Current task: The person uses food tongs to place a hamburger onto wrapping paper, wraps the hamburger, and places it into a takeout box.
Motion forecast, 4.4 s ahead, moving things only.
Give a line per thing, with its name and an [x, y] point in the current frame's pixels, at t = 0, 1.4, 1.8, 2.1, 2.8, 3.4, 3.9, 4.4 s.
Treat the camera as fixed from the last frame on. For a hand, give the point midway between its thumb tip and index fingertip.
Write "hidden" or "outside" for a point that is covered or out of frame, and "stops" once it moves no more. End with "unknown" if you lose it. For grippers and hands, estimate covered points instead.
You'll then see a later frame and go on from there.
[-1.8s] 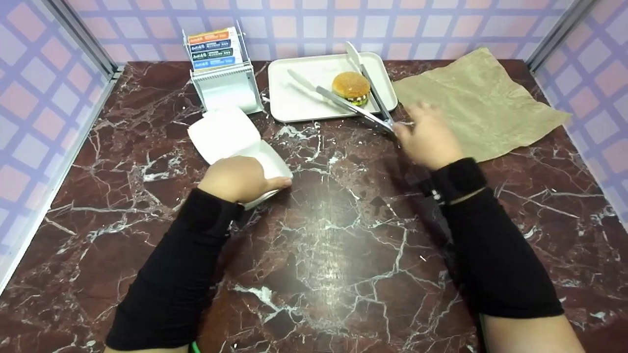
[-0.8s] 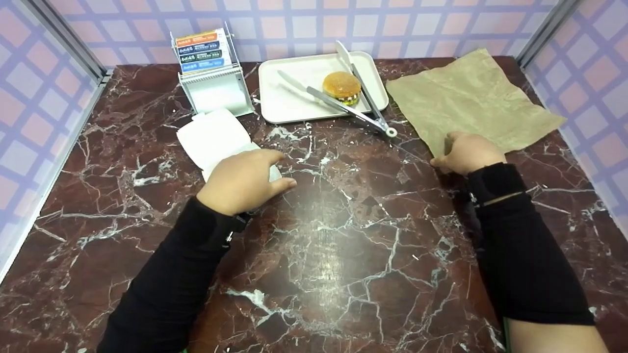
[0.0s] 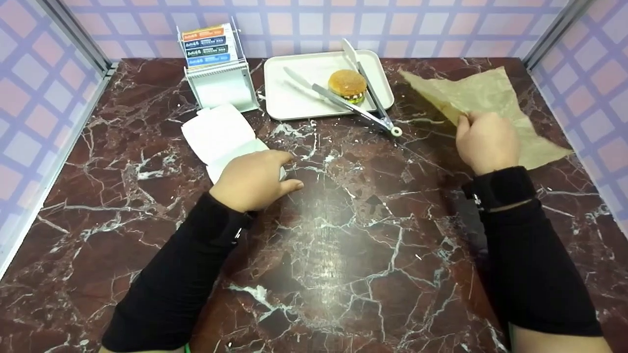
brown wrapping paper: [488, 113] [375, 175] [363, 190] [360, 195] [361, 195] [365, 185] stops
left hand: [294, 170] [335, 201] [325, 210] [325, 197] [326, 196] [324, 191] stops
right hand: [459, 122] [346, 237] [384, 173] [383, 183] [388, 164] [388, 101] [369, 105] [375, 97]

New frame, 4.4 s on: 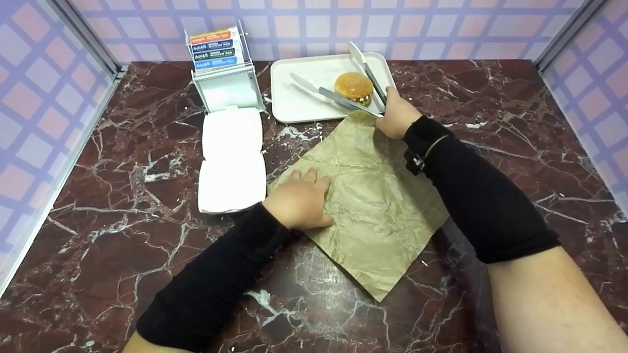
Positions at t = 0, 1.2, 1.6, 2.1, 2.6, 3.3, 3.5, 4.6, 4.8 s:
metal food tongs: [359, 95] [394, 103] [395, 106] [393, 106] [407, 92] [421, 150] [422, 159] [421, 156] [416, 143]
hamburger: [353, 89] [353, 89] [353, 89] [355, 89] [361, 68] [359, 143] [360, 155] [361, 170] [361, 170]
right hand: [382, 101] [417, 120] [418, 119] [418, 117] [433, 107] [461, 153] [460, 158] [458, 157] [455, 150]

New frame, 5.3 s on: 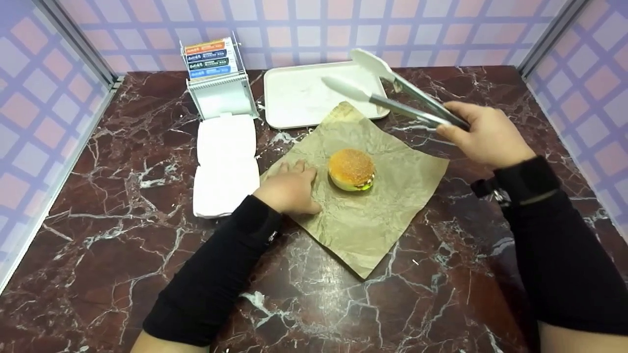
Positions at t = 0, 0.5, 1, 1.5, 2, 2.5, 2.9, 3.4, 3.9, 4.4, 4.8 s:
metal food tongs: [400, 97] [385, 80] [371, 80] [367, 94] [356, 94] stops
right hand: [431, 115] [409, 98] [395, 97] [390, 105] [381, 107] [379, 109] [378, 107] [363, 115] stops

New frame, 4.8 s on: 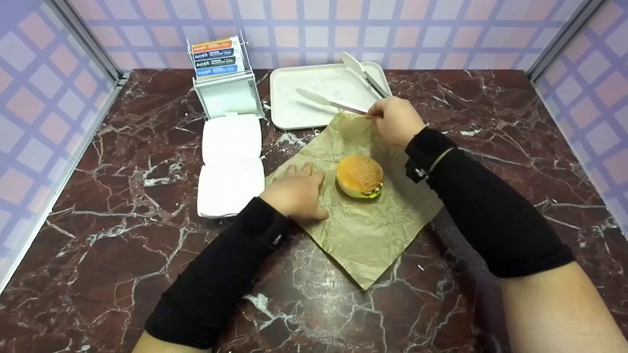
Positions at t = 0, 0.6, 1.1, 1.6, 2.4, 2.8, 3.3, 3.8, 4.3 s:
left hand: [323, 189] [323, 186] [329, 191] [328, 190] [328, 188] [330, 183] [362, 165] [360, 167] [361, 172]
right hand: [369, 116] [368, 123] [371, 130] [372, 157] [371, 175] [373, 176] [368, 180] [361, 177] [357, 167]

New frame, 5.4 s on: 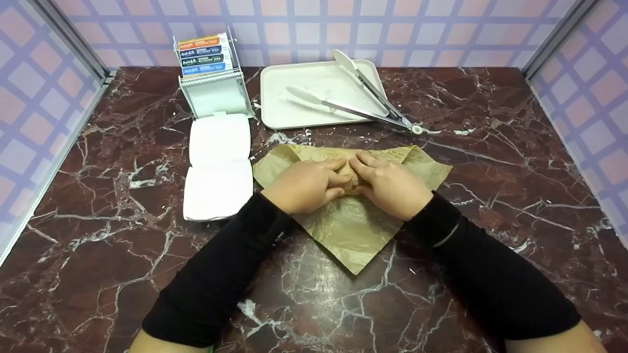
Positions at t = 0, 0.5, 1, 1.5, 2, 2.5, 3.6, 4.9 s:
brown wrapping paper: [350, 196] [353, 192] [352, 190] [351, 180] [353, 178] [352, 174] [350, 170] [349, 169]
left hand: [346, 184] [350, 223] [342, 226] [346, 191] [341, 175] [341, 165] [347, 147] [345, 164]
right hand: [348, 170] [349, 169] [350, 170] [345, 175] [358, 168] [366, 167] [352, 173] [352, 170]

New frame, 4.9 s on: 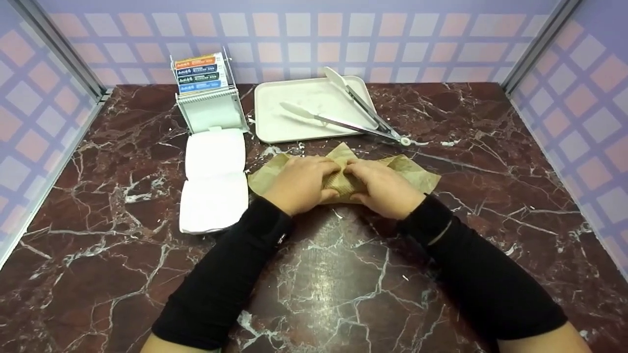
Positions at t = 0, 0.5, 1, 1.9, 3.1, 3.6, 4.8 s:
left hand: [338, 176] [337, 176] [336, 175] [331, 175] [295, 160] [269, 163] [269, 155]
right hand: [344, 181] [335, 176] [332, 172] [328, 175] [327, 177] [321, 171] [322, 172]

